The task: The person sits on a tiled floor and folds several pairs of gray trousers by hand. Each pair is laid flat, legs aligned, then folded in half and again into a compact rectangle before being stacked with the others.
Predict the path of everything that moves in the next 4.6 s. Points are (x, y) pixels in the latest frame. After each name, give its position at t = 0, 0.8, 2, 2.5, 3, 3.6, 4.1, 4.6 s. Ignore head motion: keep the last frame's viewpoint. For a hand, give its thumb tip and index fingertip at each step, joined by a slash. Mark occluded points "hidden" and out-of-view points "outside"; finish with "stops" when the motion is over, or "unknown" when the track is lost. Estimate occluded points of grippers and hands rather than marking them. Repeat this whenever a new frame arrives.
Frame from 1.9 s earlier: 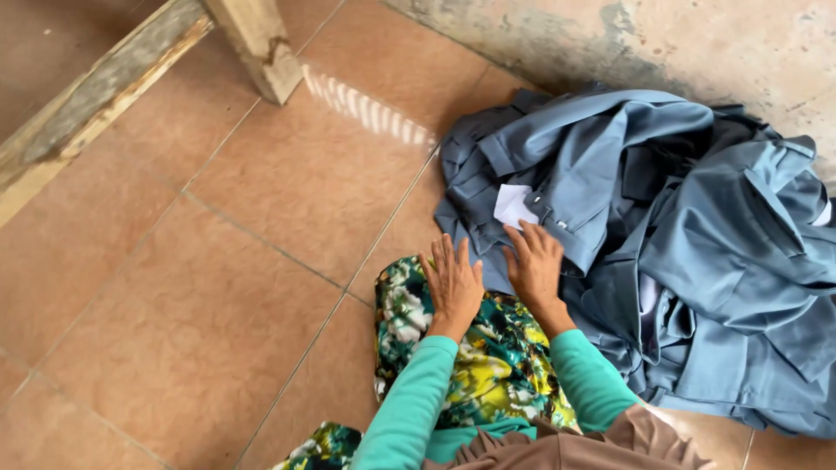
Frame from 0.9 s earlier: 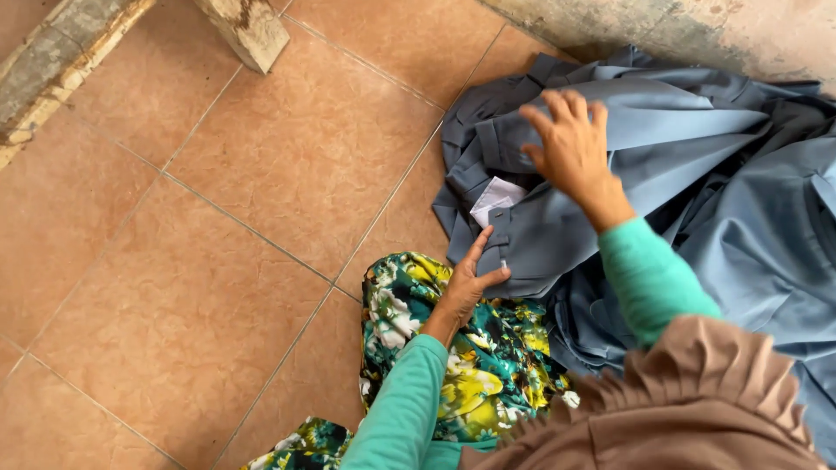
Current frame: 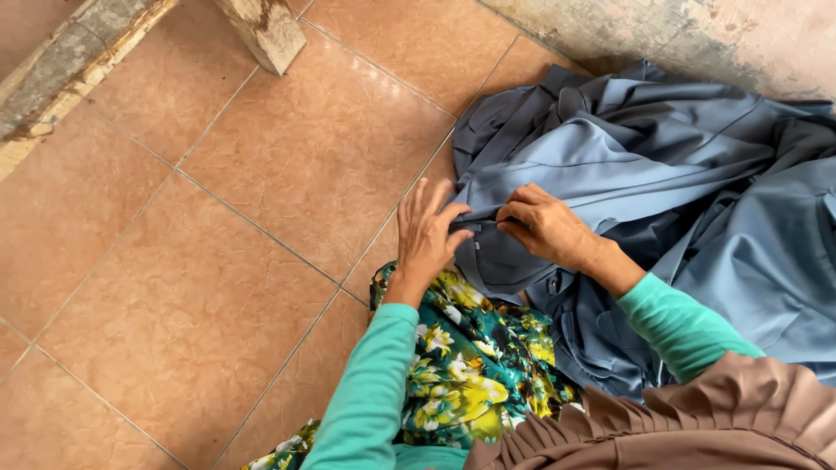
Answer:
gray trousers: (614, 163) (552, 144) (514, 123) (416, 149) (338, 247) (234, 319) (174, 358) (132, 404)
left hand: (471, 233)/(468, 210) (396, 250)/(376, 215) (380, 234)/(371, 211) (148, 210)/(154, 219) (221, 396)/(227, 397) outside (142, 452)/outside outside/(97, 466)
right hand: (498, 224)/(500, 219) (510, 151)/(509, 144) (518, 104)/(510, 92) (421, 97)/(407, 99) (341, 242)/(340, 244) (325, 339)/(298, 344) (150, 397)/(148, 393) (99, 420)/(75, 397)

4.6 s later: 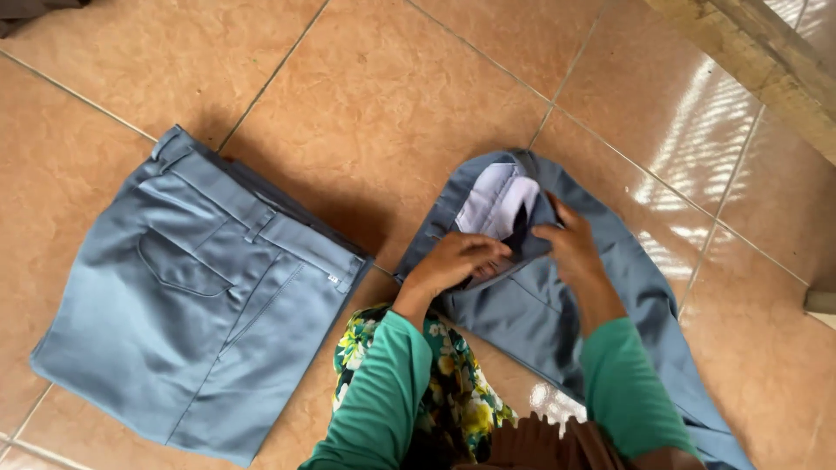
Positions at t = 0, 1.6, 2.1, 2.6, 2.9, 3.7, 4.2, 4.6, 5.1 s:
gray trousers: (594, 294) (634, 350) (625, 348) (545, 295) (557, 296) (641, 256) (509, 249) (514, 249) (497, 239)
left hand: (499, 249)/(507, 249) (455, 258)/(434, 238) (538, 328)/(516, 334) (432, 253)/(411, 268) (553, 321)/(533, 327) (503, 186)/(509, 179) (424, 259)/(378, 261) (561, 322)/(558, 304) (490, 299)/(519, 274)
right hand: (532, 227)/(544, 192) (522, 375)/(536, 344) (541, 366)/(545, 355) (554, 373)/(560, 366) (569, 382)/(573, 376) (798, 420)/(790, 410) (633, 383)/(658, 377) (629, 355)/(637, 352) (598, 311)/(632, 296)

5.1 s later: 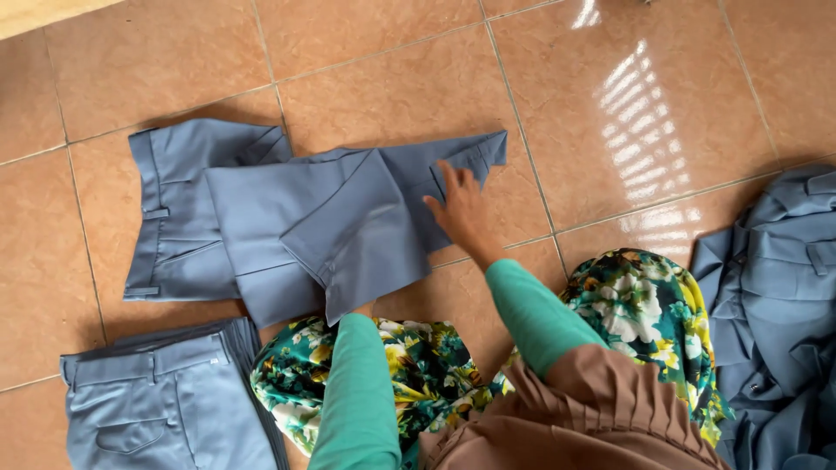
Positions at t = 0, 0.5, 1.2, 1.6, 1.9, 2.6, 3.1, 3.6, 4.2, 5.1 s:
gray trousers: (313, 222) (326, 227) (342, 233) (344, 241) (348, 240) (359, 236) (357, 235) (358, 235) (353, 238) (398, 222)
left hand: (385, 252)/(377, 220) (377, 266)/(374, 231) (460, 269)/(469, 234) (451, 233)/(463, 216) (361, 194)/(367, 180) (356, 200)/(351, 196) (355, 181)/(352, 180) (361, 196)/(351, 176) (377, 256)/(371, 244) (472, 227)/(474, 220)
right hand: (428, 200)/(436, 166) (518, 264)/(525, 255) (539, 251)/(547, 227) (555, 219)/(554, 228) (538, 218)/(549, 192) (536, 228)/(538, 208) (545, 211)/(546, 197) (527, 237)/(561, 220) (526, 234)/(533, 213) (533, 191)/(546, 149)

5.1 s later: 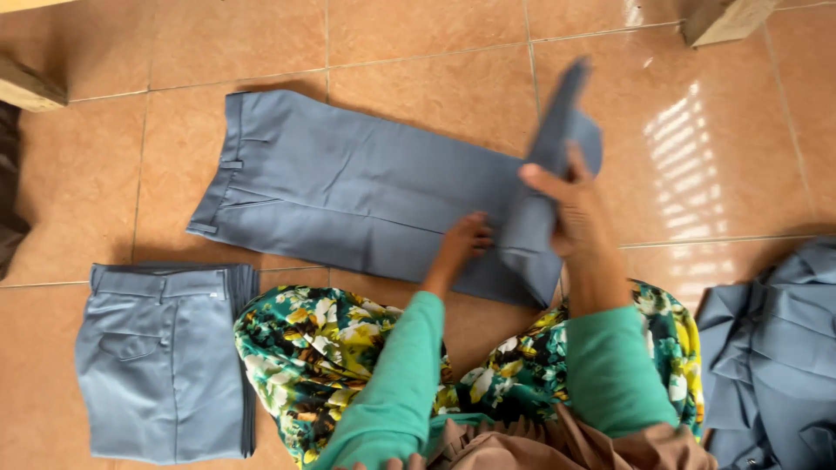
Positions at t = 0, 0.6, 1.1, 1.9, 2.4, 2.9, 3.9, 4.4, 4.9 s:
gray trousers: (405, 196) (384, 198) (377, 197) (460, 226) (445, 229) (454, 230) (442, 223) stops
left hand: (477, 220)/(482, 217) (385, 229)/(379, 227) (380, 247)/(382, 226) (467, 244)/(477, 235) (387, 242)/(378, 228) (388, 276)/(365, 240) (411, 242)/(392, 217) (412, 242)/(394, 218) (391, 249)/(355, 235)
right hand: (524, 168)/(550, 141) (552, 236)/(563, 224) (534, 249)/(545, 254) (490, 210)/(509, 202) (495, 249)/(496, 240) (532, 246)/(532, 230) (427, 204)/(434, 175) (467, 198)/(479, 170) (493, 220)/(499, 193)

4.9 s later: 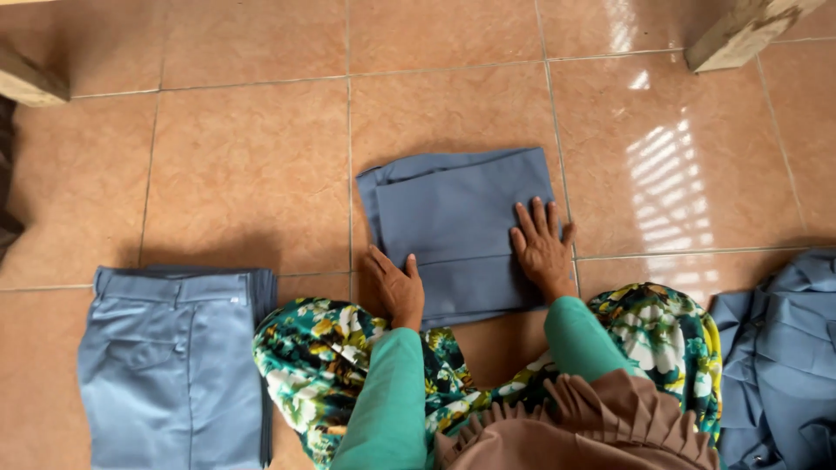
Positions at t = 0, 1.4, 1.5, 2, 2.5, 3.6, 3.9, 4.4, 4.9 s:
gray trousers: (460, 235) (452, 230) (453, 227) (460, 238) (464, 267) (178, 369) (183, 368) (166, 355) (166, 355)
left hand: (411, 257)/(375, 243) (493, 246)/(488, 248) (493, 285)/(491, 323) (468, 295)/(448, 295) (439, 321)/(432, 304) (203, 444)/(184, 449) (202, 446)/outside (235, 346)/(194, 344) (271, 282)/(233, 272)
right hand: (513, 230)/(518, 204) (497, 287)/(499, 270) (500, 281)/(505, 268) (505, 272)/(511, 269) (540, 239)/(540, 222) (239, 306)/(260, 273) (251, 302)/(268, 271) (240, 313)/(217, 279) (300, 264)/(291, 228)

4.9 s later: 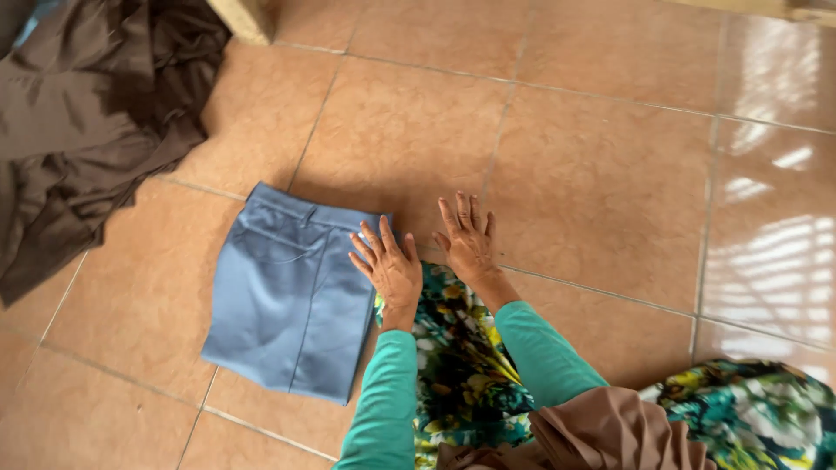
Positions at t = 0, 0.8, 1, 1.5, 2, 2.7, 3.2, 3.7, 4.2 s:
left hand: (408, 238)/(381, 220) (581, 255)/(566, 228) (642, 270)/(629, 239) outside outside outside outside outside (801, 309)/(798, 301)
right hand: (433, 231)/(440, 197) (601, 260)/(628, 236) (659, 278)/(691, 256) outside outside outside outside outside outside

